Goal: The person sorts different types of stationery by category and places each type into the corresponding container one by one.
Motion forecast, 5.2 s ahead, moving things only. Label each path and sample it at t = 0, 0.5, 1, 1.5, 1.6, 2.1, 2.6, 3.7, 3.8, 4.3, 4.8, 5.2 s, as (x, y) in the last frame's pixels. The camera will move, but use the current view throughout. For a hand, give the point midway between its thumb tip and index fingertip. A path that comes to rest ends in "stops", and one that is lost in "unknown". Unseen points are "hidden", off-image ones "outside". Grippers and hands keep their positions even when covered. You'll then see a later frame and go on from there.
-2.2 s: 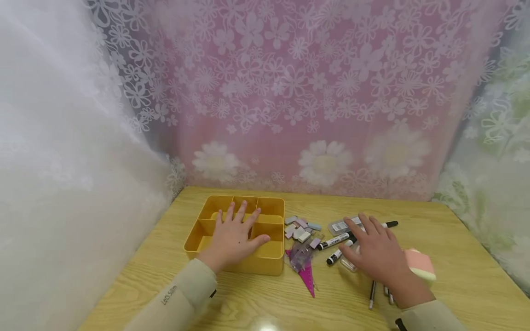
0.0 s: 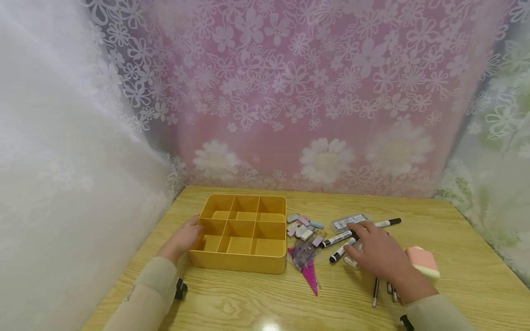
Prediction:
white marker with black cap: (338, 238) (338, 238) (338, 238) (338, 238) (338, 238) (339, 237) (338, 237) (335, 230) (334, 229) (313, 215) (255, 207) (222, 224)
right hand: (350, 235) (354, 229) (359, 231) (362, 229) (361, 229) (357, 230) (354, 229) (350, 218) (346, 216) (319, 199) (267, 187) (232, 199)

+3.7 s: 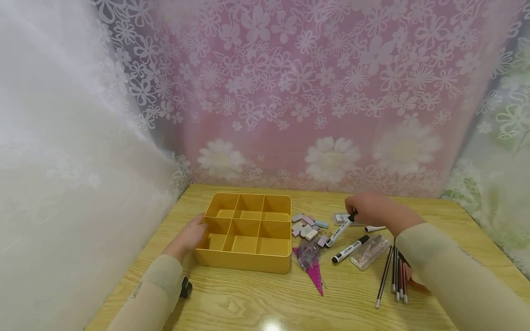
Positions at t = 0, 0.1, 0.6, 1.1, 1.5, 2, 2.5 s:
white marker with black cap: (341, 230) (340, 229) (319, 215) (261, 206) (227, 223) (225, 234) (224, 232)
right hand: (356, 218) (353, 216) (325, 199) (273, 186) (237, 198) (230, 215) (233, 212)

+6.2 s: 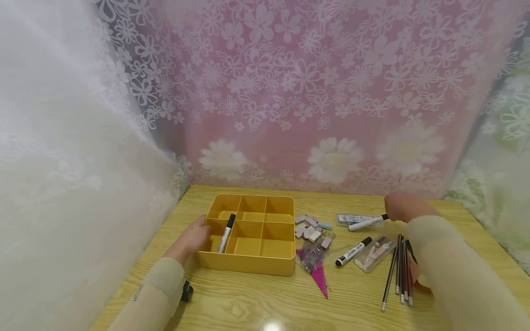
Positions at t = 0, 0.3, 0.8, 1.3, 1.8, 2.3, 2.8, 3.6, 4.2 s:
slim white marker with black cap: hidden hidden (354, 211) (312, 197) (270, 201) (234, 218) (222, 227) (219, 235) (220, 229)

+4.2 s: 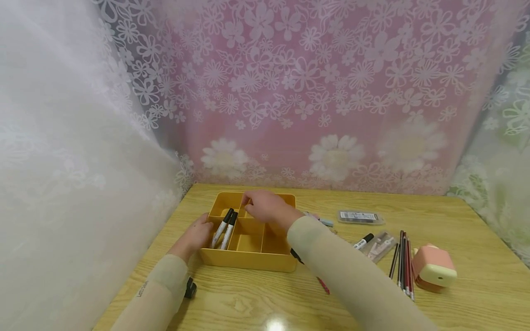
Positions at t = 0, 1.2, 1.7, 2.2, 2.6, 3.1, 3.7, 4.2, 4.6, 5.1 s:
white marker with black cap: (359, 245) (359, 245) (354, 248) (351, 245) (349, 243) (344, 239) (335, 234) (325, 226) (308, 214) (265, 209)
right hand: (250, 206) (352, 218) (372, 230) unknown

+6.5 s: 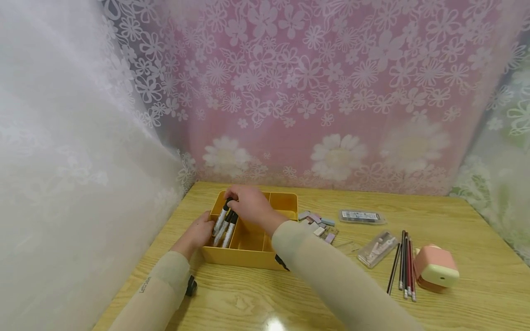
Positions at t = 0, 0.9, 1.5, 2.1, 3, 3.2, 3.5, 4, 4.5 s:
small clear plastic case with label: (362, 217) (362, 217) (362, 217) (362, 217) (358, 217) (357, 217) (355, 215) (351, 210) (348, 205)
right hand: (232, 201) (237, 203) (276, 195) (331, 202) (372, 217) stops

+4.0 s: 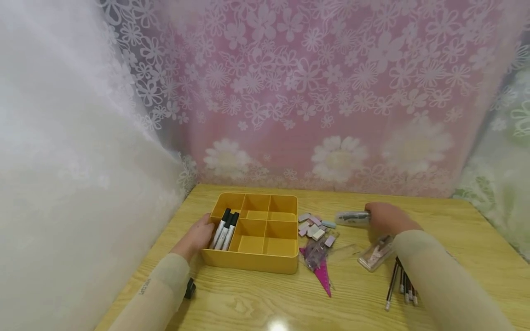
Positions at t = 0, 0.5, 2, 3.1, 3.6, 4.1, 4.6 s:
small clear plastic case with label: (350, 213) (346, 207) (256, 187) (234, 200) stops

